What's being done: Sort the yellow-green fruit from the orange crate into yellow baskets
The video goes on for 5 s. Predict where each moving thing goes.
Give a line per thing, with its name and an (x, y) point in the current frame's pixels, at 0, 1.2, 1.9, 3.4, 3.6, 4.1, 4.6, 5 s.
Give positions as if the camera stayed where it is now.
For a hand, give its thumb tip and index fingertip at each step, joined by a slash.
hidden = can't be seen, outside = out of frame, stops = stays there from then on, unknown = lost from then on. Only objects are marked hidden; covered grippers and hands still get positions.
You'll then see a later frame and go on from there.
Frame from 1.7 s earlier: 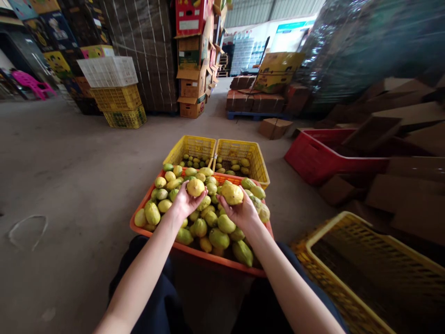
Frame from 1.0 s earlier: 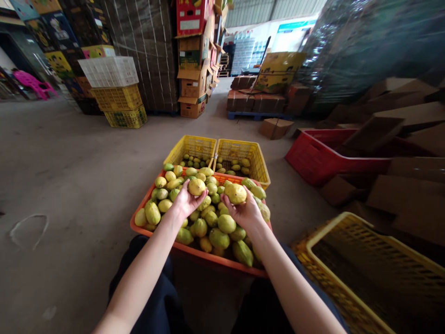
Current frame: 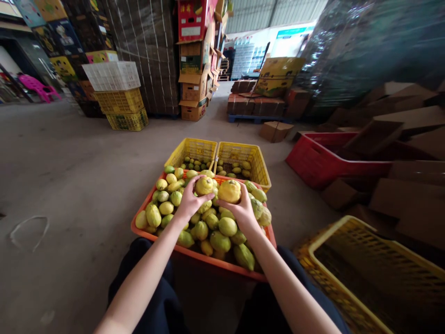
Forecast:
small yellow lemon: (204, 186) (207, 187) (200, 195) stops
large bumpy yellow lemon: (229, 191) (232, 191) (233, 197) (228, 203) stops
left hand: (217, 196)/(205, 177) (210, 181)/(207, 177) (194, 178)/(204, 181) (197, 184)/(202, 182) (195, 186)/(199, 183) (191, 185)/(196, 183) (196, 184)/(199, 182) (195, 181)/(195, 182)
right hand: (218, 204)/(232, 183) (219, 199)/(236, 182) (238, 183)/(229, 186) (231, 189)/(227, 188) (231, 192)/(227, 192) (229, 190)/(229, 191) (231, 190)/(233, 189) (229, 188)/(231, 188)

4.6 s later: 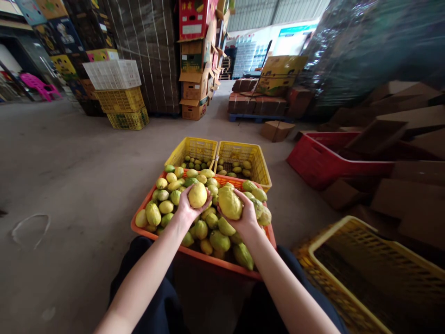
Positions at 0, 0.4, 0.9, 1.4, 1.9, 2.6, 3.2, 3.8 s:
left hand: (196, 183)/(199, 182) (195, 180)/(195, 181) (191, 184)/(195, 180) (190, 184)/(195, 178) (191, 185)/(196, 181) (195, 180)/(200, 178) (193, 179)/(199, 173) (192, 188)/(202, 184)
right hand: (231, 190)/(233, 189) (229, 188)/(231, 188) (231, 189)/(231, 189) (233, 192)/(232, 189) (232, 193)/(229, 190) (222, 190)/(224, 189) (229, 186)/(226, 186) (227, 191)/(228, 189)

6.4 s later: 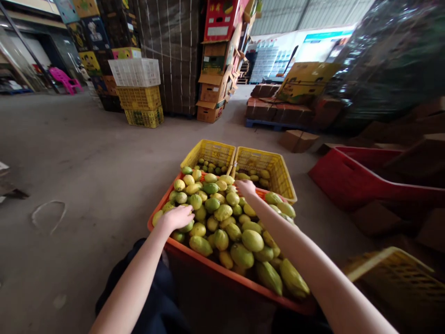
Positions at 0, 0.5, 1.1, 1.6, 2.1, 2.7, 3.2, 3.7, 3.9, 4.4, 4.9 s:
green lemon: (210, 187) (206, 187) (266, 189) (289, 219) (307, 228) (296, 225) (271, 234) (266, 227) (264, 225) (263, 226) (267, 227)
oval yellow lemon: (226, 180) (226, 180) (226, 180) (226, 180) (231, 182) (231, 167) (220, 205) (228, 212) (232, 213) (237, 217) (237, 217)
left hand: (192, 214)/(192, 216) (185, 219)/(182, 217) (191, 220)/(187, 219) (200, 221)/(203, 221) (231, 185)/(232, 179) (238, 175)/(233, 164) (219, 190)/(229, 190) (223, 195)/(231, 194) (226, 193)/(233, 195) (233, 199)/(239, 203) (232, 200)/(238, 204)

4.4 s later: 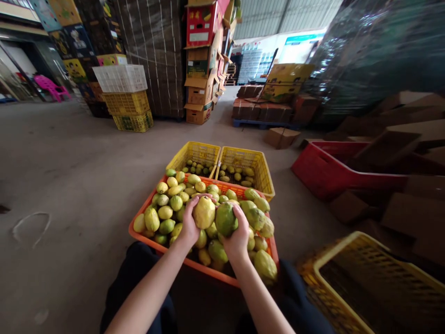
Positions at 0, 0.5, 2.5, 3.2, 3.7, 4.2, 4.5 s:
green lemon: (226, 219) (226, 220) hidden (233, 222) (232, 219) (238, 215) (234, 216)
oval yellow lemon: (204, 212) (205, 213) (209, 215) (208, 222) (208, 220) (204, 213) (210, 218)
left hand: (199, 196)/(206, 199) (199, 197)/(204, 201) (205, 196)/(208, 201) (206, 205)/(217, 211) (204, 202)/(213, 210) (201, 196)/(209, 199) (207, 201)/(212, 204)

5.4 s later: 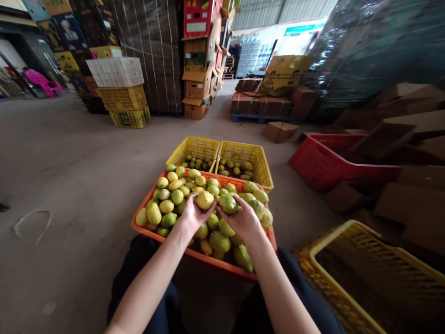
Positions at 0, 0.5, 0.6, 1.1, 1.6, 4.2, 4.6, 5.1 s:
green lemon: (228, 203) (226, 206) (226, 205) (228, 202) (227, 206) (198, 200) (200, 198) (205, 197)
oval yellow lemon: (204, 199) (208, 196) (208, 196) (209, 198) (211, 206) hidden (234, 204) (232, 204)
left hand: (198, 193)/(206, 191) (198, 186)/(211, 191) (197, 186)/(211, 192) (199, 187)/(209, 193) (210, 194)/(214, 189) (192, 181)/(203, 191) (199, 183)/(200, 189) (219, 206)/(214, 189)
right hand: (231, 194)/(229, 194) (230, 188)/(220, 201) (229, 193)/(218, 202) (231, 191)/(224, 200) (228, 193)/(229, 193) unknown

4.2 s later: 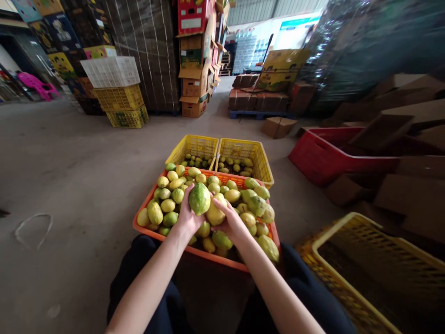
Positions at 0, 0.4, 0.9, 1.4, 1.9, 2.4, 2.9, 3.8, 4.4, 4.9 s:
green lemon: (200, 199) (202, 196) (207, 195) (209, 198) (207, 203) (208, 208) (210, 203) (212, 198) stops
left hand: (193, 180)/(204, 189) (200, 181)/(201, 187) (221, 203)/(215, 187) (216, 205)/(218, 190) (213, 195)/(208, 191) (202, 193)/(219, 203) (205, 191)/(215, 201) (205, 189)/(214, 201) (206, 191)/(215, 200) (203, 191)/(216, 196)

